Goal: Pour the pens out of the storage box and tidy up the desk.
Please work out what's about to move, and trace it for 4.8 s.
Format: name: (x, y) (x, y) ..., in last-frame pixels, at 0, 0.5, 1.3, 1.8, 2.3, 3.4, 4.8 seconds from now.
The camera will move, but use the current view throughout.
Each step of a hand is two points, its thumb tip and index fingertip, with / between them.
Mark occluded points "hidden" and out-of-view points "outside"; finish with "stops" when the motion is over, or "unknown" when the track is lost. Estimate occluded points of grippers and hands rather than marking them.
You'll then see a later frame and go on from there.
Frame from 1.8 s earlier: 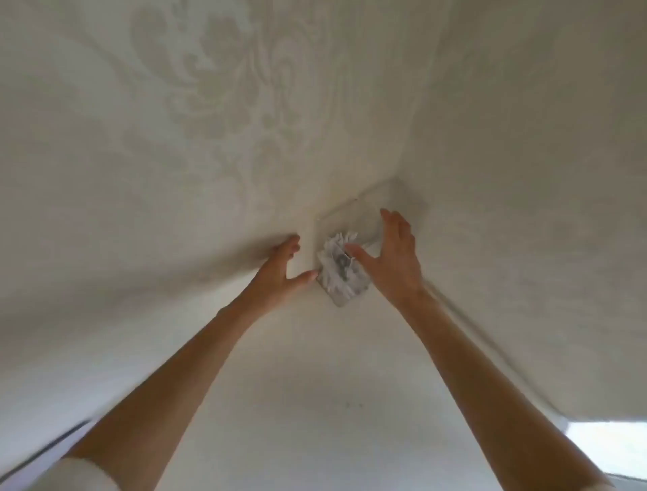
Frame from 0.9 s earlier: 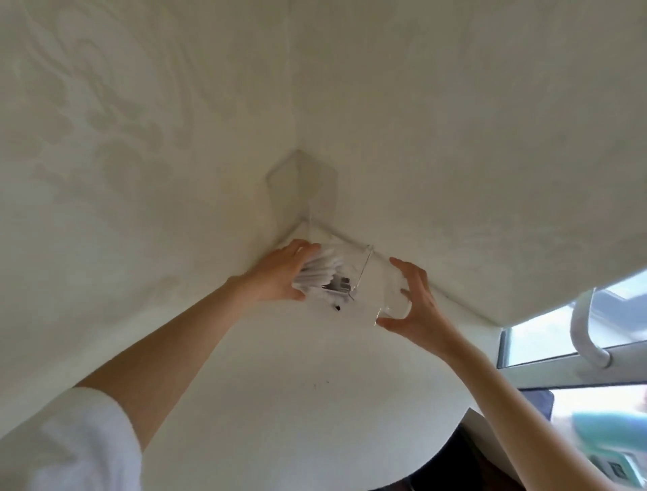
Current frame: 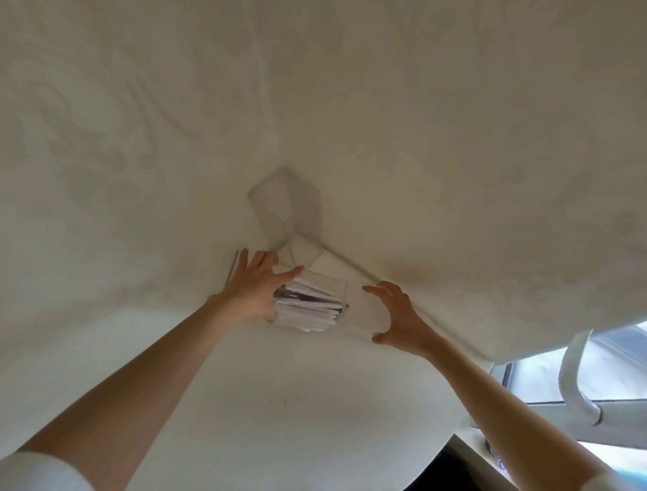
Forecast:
clear plastic storage box: (308, 299) (295, 288) (247, 310) (203, 336) (206, 321) (212, 295) (212, 295)
bunch of pens: (306, 307) (338, 318) stops
stack of paper sheets: outside outside outside outside outside outside (186, 466)
left hand: (276, 312)/(303, 259) (259, 312)/(273, 253) (218, 341)/(219, 267) (190, 370)/(185, 307) (179, 361)/(165, 333) outside (155, 431)/(152, 444)
right hand: (374, 338)/(365, 287) (357, 322)/(342, 270) (321, 330)/(308, 271) (233, 303)/(230, 239) (191, 352)/(237, 281) outside (229, 362)/(225, 346)

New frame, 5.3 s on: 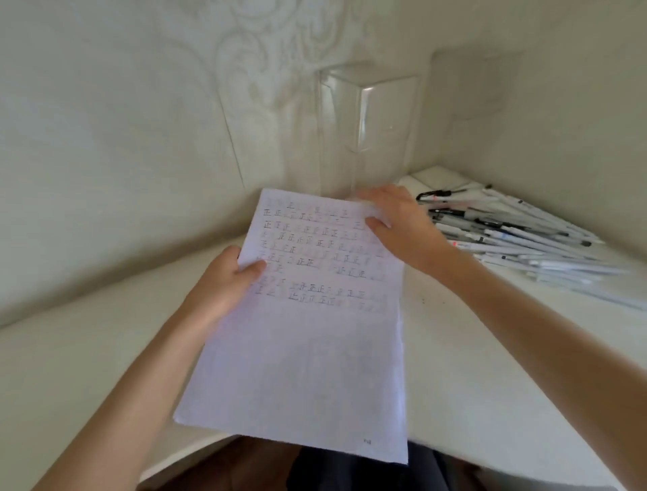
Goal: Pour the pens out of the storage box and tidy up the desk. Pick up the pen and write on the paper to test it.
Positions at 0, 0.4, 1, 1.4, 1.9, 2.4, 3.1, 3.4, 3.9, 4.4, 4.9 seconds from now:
clear plastic storage box: (364, 142) (364, 142) (364, 142) (364, 142) (364, 142) (342, 137) (222, 202) stops
stack of paper sheets: (308, 324) (328, 361) (434, 351) (430, 344) (430, 344) (430, 344) (430, 344) (430, 344) (419, 330) (409, 331) (404, 329)
white pen with blue label: (455, 265) (455, 279) (496, 273) (497, 266) (416, 277) (416, 277) (416, 277) (424, 284) (415, 256) (433, 255) (436, 260)
left hand: (262, 259)/(262, 260) (263, 287)/(267, 292) (348, 282)/(338, 275) (388, 199)/(332, 165) (370, 199)/(320, 157) (260, 283)/(232, 241) (214, 324)/(196, 313) (357, 350)/(337, 294) (398, 403)/(414, 323) (363, 318)/(349, 268) (357, 321)/(349, 268)
right hand: (372, 215)/(357, 192) (466, 276)/(463, 275) (491, 268)/(488, 272) (486, 259)/(483, 253) (373, 189)/(420, 146) (305, 164)/(378, 116) (208, 239)/(280, 174) (423, 271)/(419, 260) (423, 252)/(423, 247) (396, 261)/(426, 265) (391, 253)/(435, 273)

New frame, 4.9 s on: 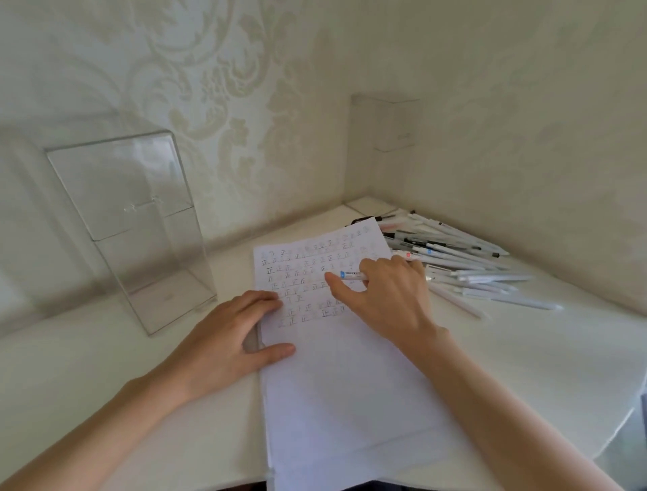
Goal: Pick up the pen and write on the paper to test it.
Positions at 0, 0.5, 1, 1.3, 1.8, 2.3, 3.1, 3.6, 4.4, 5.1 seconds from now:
white pen with blue label: (369, 275) (333, 262) (310, 286) (311, 284) (312, 285) (319, 277) (274, 305) (166, 341) (140, 369) (140, 369)
white pen with orange label: (455, 300) (455, 300) (455, 300) (455, 300) (455, 300) (455, 300) (455, 300) (455, 300) (422, 274) (338, 266)
left hand: (295, 348)/(287, 296) (293, 347)/(274, 285) (278, 359)/(266, 287) (279, 366)/(266, 287) (280, 366)/(267, 288) (280, 367)/(267, 288) (271, 353)/(277, 344) (159, 351)/(167, 339) (304, 348)/(292, 307) (300, 371)/(278, 292)
right hand: (328, 275)/(372, 291) (309, 239)/(299, 282) (274, 302)/(292, 313) (280, 306)/(299, 310) (277, 305)/(297, 312) (286, 302)/(308, 307) (297, 285)/(283, 265) (300, 290)/(264, 251) (414, 271)/(421, 273) (299, 264)/(345, 273)

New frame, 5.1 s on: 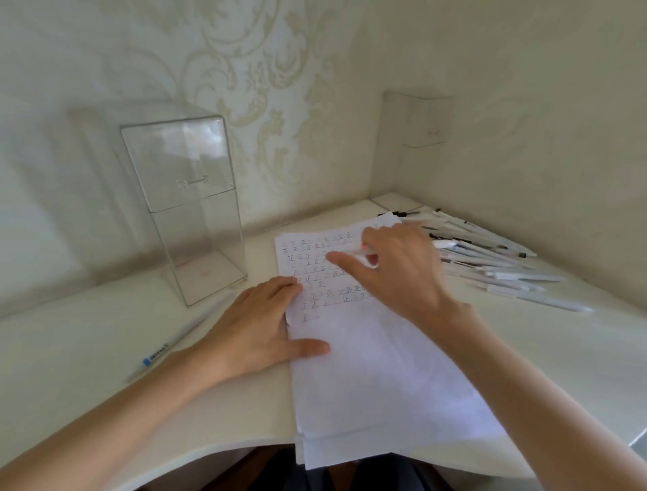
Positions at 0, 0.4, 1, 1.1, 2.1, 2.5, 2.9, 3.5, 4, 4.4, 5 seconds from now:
white pen with orange label: (369, 251) (368, 268) (363, 248) (356, 256) (362, 270) (363, 271) (360, 274) (368, 269) (327, 294) (322, 302) (255, 295)
left hand: (328, 347)/(306, 276) (317, 349)/(301, 272) (319, 346)/(291, 273) (318, 350)/(292, 273) (316, 346)/(292, 275) (315, 346)/(300, 278) (316, 346)/(300, 277) (316, 344)/(300, 277) (314, 343)/(327, 289) (313, 349)/(330, 316) (262, 305)/(254, 299)
right hand: (331, 248)/(374, 259) (319, 275)/(339, 278) (358, 220)/(343, 251) (342, 222)/(356, 268) (330, 285)/(341, 288) (330, 285)/(344, 289) (326, 286)/(344, 290) (330, 276)/(348, 285) (333, 282)/(307, 262) (314, 273)/(298, 272) (319, 263)/(308, 244)

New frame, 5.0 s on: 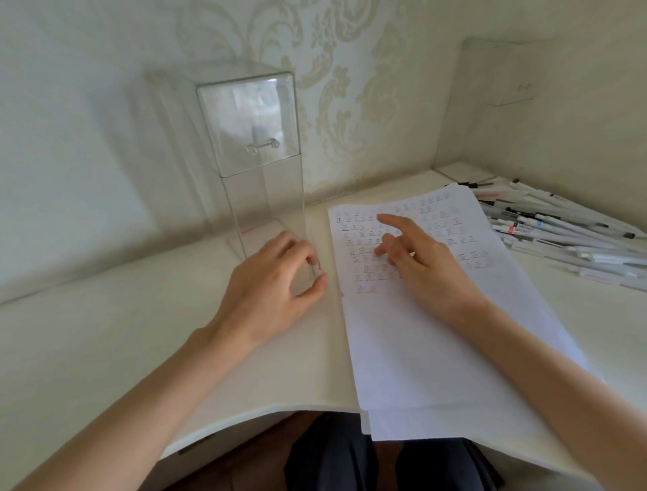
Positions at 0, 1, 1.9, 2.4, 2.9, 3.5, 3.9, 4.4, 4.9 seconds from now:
white pen with orange label: (315, 265) (316, 240) stops
white pen with orange label: hidden (527, 237) (461, 195) (429, 248) (431, 246) (436, 244) (433, 248) (435, 244) (389, 238)
left hand: (325, 275)/(315, 269) (409, 314)/(391, 261) (391, 336)/(365, 242) (384, 310)/(364, 249) (381, 307)/(366, 251) (379, 304)/(366, 252) (378, 305)/(366, 252) (378, 305)/(366, 252) (384, 308)/(365, 251)
right hand: (383, 235)/(371, 214) (515, 235)/(518, 231) (463, 182)/(448, 161) (389, 238)/(397, 245) (383, 260)/(402, 265) (387, 262)/(407, 264) (385, 264)/(406, 267) (386, 257)/(409, 264) (410, 226)/(404, 205)

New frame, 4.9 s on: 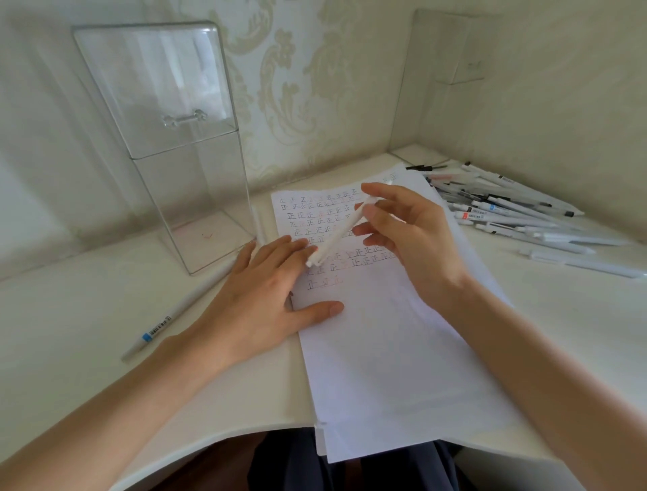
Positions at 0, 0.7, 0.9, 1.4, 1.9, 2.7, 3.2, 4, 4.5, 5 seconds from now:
white pen with orange label: (346, 227) (314, 214) (313, 212) (309, 207) stops
white pen with blue label: (584, 263) (584, 263) (584, 263) (584, 263) (532, 245) (404, 246) (398, 242) (394, 219) stops
left hand: (343, 306)/(322, 242) (292, 251)/(305, 233) (264, 250)/(257, 245) (392, 275)/(379, 242) (403, 294)/(378, 245) (351, 305)/(327, 251) (351, 303)/(326, 250) (345, 302)/(327, 248) stops
right hand: (368, 213)/(361, 190) (355, 212)/(349, 176) (362, 211)/(356, 179) (495, 216)/(471, 202) (527, 235)/(524, 236) (378, 213)/(377, 196) (350, 240)/(365, 241) (342, 249)/(368, 250) stops

